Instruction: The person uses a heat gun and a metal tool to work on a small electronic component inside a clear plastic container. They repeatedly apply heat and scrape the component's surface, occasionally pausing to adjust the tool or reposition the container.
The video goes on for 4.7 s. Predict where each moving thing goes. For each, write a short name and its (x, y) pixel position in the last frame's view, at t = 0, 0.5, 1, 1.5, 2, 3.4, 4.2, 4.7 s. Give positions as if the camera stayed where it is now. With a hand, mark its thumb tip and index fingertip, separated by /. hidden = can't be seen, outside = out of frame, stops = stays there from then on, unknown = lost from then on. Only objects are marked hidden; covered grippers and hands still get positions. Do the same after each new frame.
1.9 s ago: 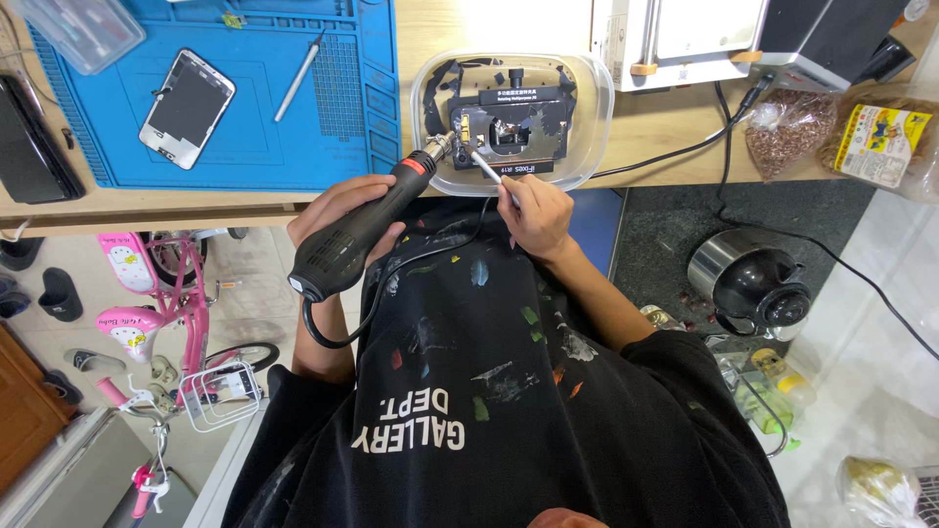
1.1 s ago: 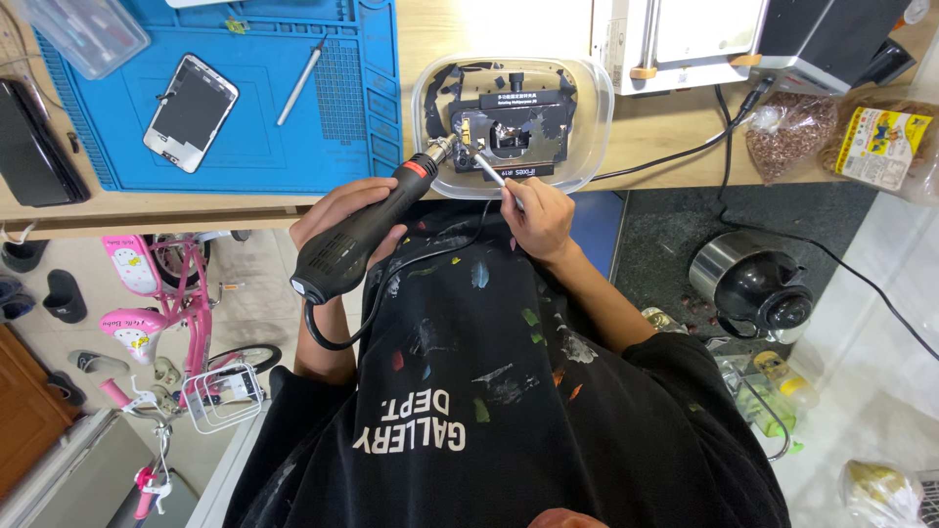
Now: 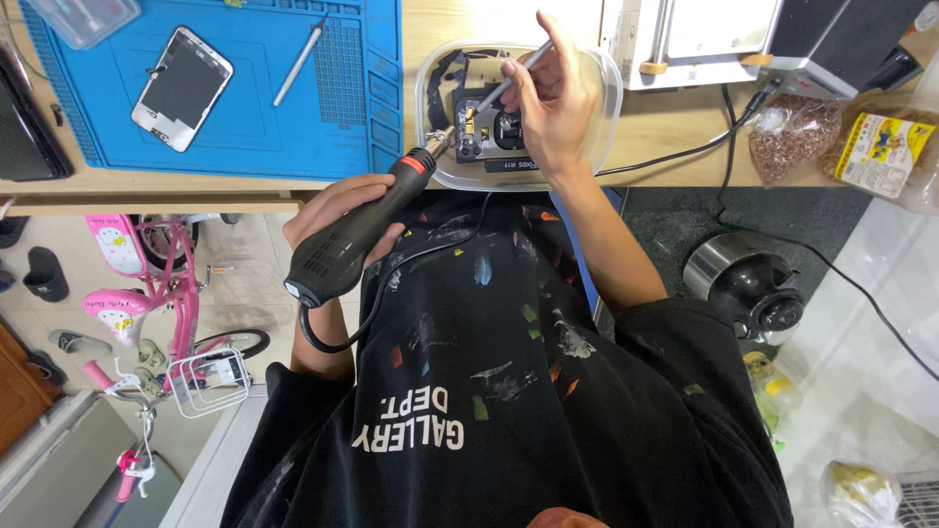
slim silver scraping tool: (514, 78) (516, 75) (515, 75) (514, 76) (499, 65) (461, 72) (458, 78) (488, 78)
right hand: (508, 68)/(542, 13) (511, 59)/(541, 5) (514, 57)/(539, 8) (511, 58)/(535, 12) (488, 53)/(503, 5) (449, 71)/(447, 20) (443, 67)/(447, 27) (471, 65)/(497, 45)

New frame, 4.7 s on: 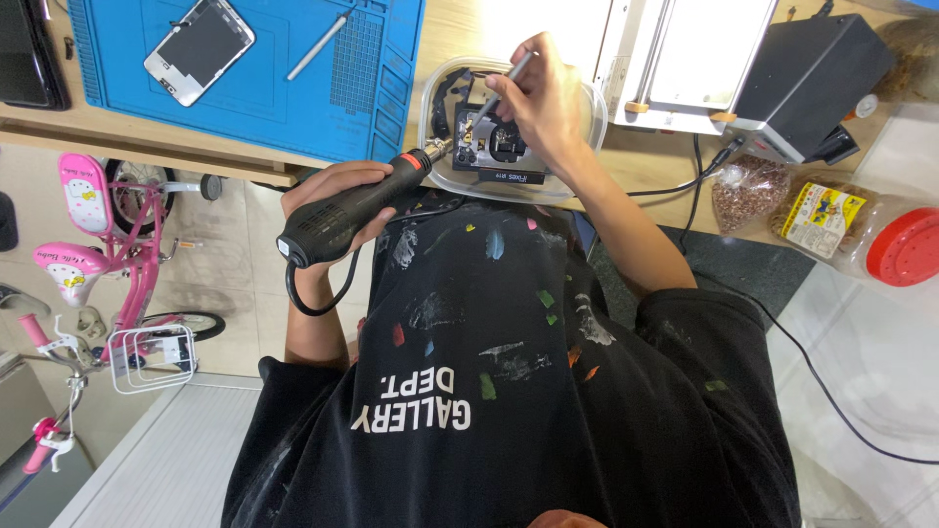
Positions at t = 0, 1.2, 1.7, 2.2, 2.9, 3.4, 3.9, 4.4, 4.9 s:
slim silver scraping tool: (503, 88) (518, 137) stops
right hand: (490, 73)/(517, 60) (522, 129)/(538, 136) stops

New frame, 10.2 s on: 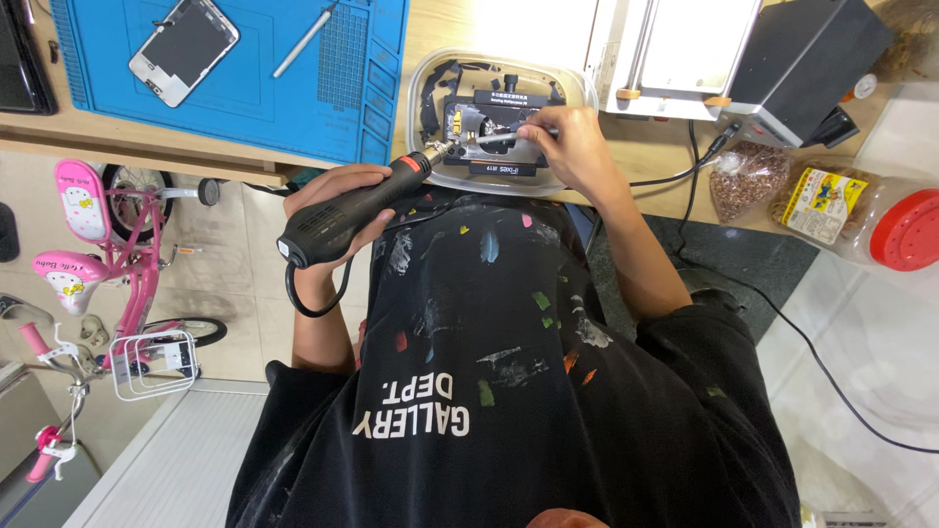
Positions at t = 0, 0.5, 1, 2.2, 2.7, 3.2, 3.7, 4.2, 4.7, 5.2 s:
black heat gun: (355, 205) (356, 209) (355, 209) (351, 208) (363, 194) (384, 185) (392, 180) (384, 184) (379, 180) (391, 189)
left hand: (398, 208)/(378, 175) (398, 210)/(378, 177) (398, 210)/(378, 177) (395, 210)/(375, 177) (404, 193)/(384, 160) (422, 185)/(407, 153) (430, 185)/(418, 151) (422, 185)/(413, 150) (416, 180)/(414, 146) (417, 206)/(422, 163)
right hand: (519, 130)/(527, 129) (517, 132)/(524, 131) (516, 136)/(524, 131) (518, 125)/(524, 122) (541, 130)/(546, 128) (542, 139)/(542, 132) (537, 130)/(539, 126) (533, 131)/(538, 126) (526, 123)/(531, 116) (542, 135)/(544, 128)

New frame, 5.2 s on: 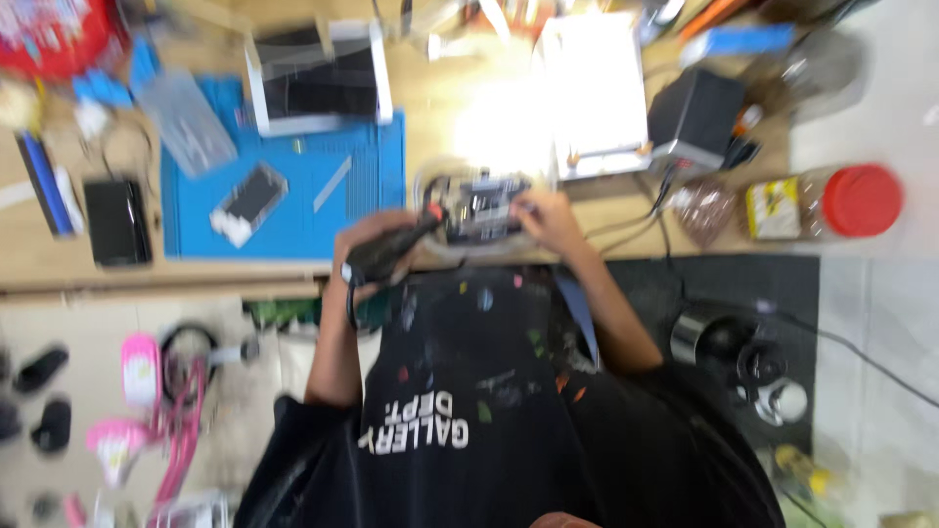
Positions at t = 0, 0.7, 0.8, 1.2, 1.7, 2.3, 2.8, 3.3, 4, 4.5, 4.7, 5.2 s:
black heat gun: (393, 243) (383, 253) (382, 252) (384, 250) (384, 250) (382, 254) (374, 259) (366, 251) stops
slim silver scraping tool: (502, 211) (498, 221) (497, 223) (498, 225) (496, 225) (495, 224) (482, 228) (499, 208) (482, 199) stops
left hand: (415, 255)/(413, 220) (413, 250)/(401, 226) (412, 251)/(400, 227) (413, 250)/(400, 225) (413, 251)/(401, 227) (410, 258)/(397, 233) (402, 260)/(389, 237) (396, 249)/(379, 227) stops
right hand: (512, 207)/(513, 202) (509, 217)/(510, 214) (509, 221)/(510, 217) (509, 223)/(508, 219) (507, 225)/(508, 220) (502, 223)/(507, 220) (496, 232)/(503, 229) (505, 209)/(508, 204) (489, 192)/(494, 195) stops

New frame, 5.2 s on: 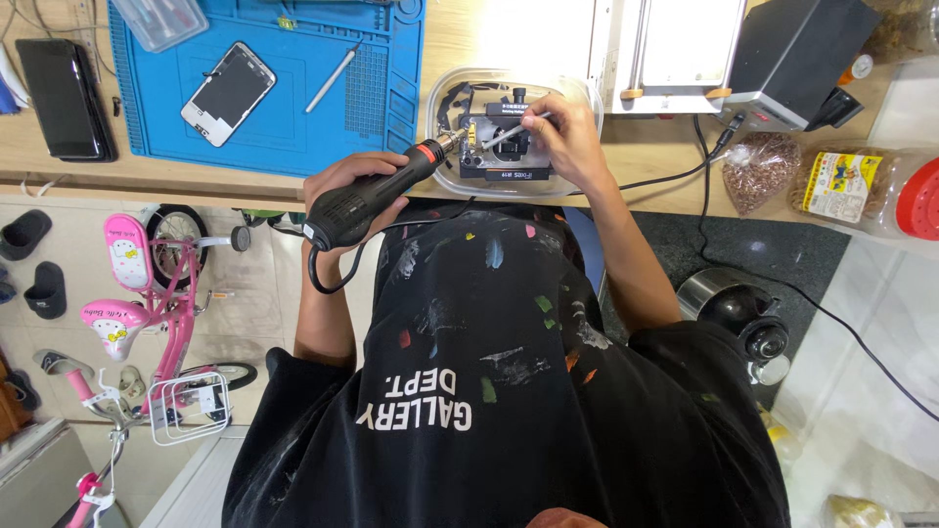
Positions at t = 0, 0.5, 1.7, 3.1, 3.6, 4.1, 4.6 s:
slim silver scraping tool: (515, 129) (519, 129) (506, 121) (563, 160) (546, 154) stops
right hand: (525, 118)/(525, 121) (528, 119)/(531, 121) (509, 114)/(518, 109) (575, 160)/(574, 162) (558, 160)/(560, 162) (568, 163)/(570, 163) (563, 167)/(565, 169)

